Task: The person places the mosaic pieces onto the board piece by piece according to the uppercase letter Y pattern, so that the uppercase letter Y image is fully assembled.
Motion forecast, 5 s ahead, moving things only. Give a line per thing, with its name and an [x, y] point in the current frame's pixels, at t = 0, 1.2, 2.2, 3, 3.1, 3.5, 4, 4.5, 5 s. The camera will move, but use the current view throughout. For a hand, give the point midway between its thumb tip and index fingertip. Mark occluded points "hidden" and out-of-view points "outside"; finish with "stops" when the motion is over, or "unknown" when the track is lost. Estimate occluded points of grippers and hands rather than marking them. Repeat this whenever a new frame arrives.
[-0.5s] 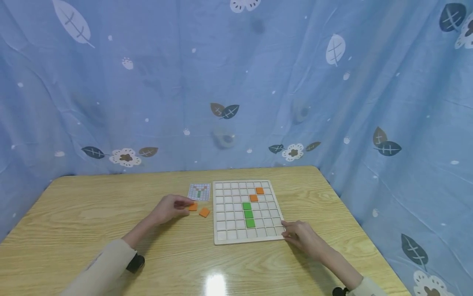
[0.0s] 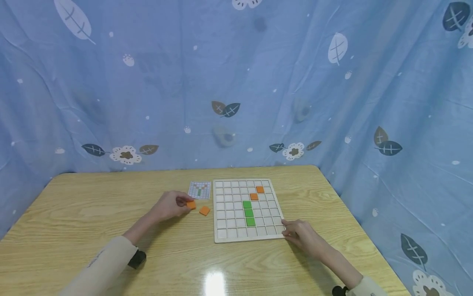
orange square mosaic tile: [191, 206] [218, 197] [234, 196] stops
left hand: [192, 207] [219, 199] [236, 197] [239, 199] [239, 199] [238, 198] [216, 203] [202, 210] [206, 212]

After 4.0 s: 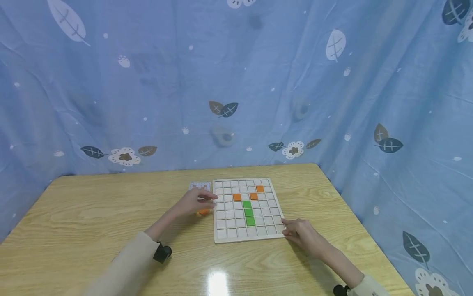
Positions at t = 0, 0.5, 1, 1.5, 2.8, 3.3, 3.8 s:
orange square mosaic tile: [204, 212] [204, 212] [205, 212] [202, 208] [217, 189] [222, 190] [227, 190]
left hand: [215, 203] [201, 211] [206, 213] [204, 211] [219, 190] [224, 191] [229, 191]

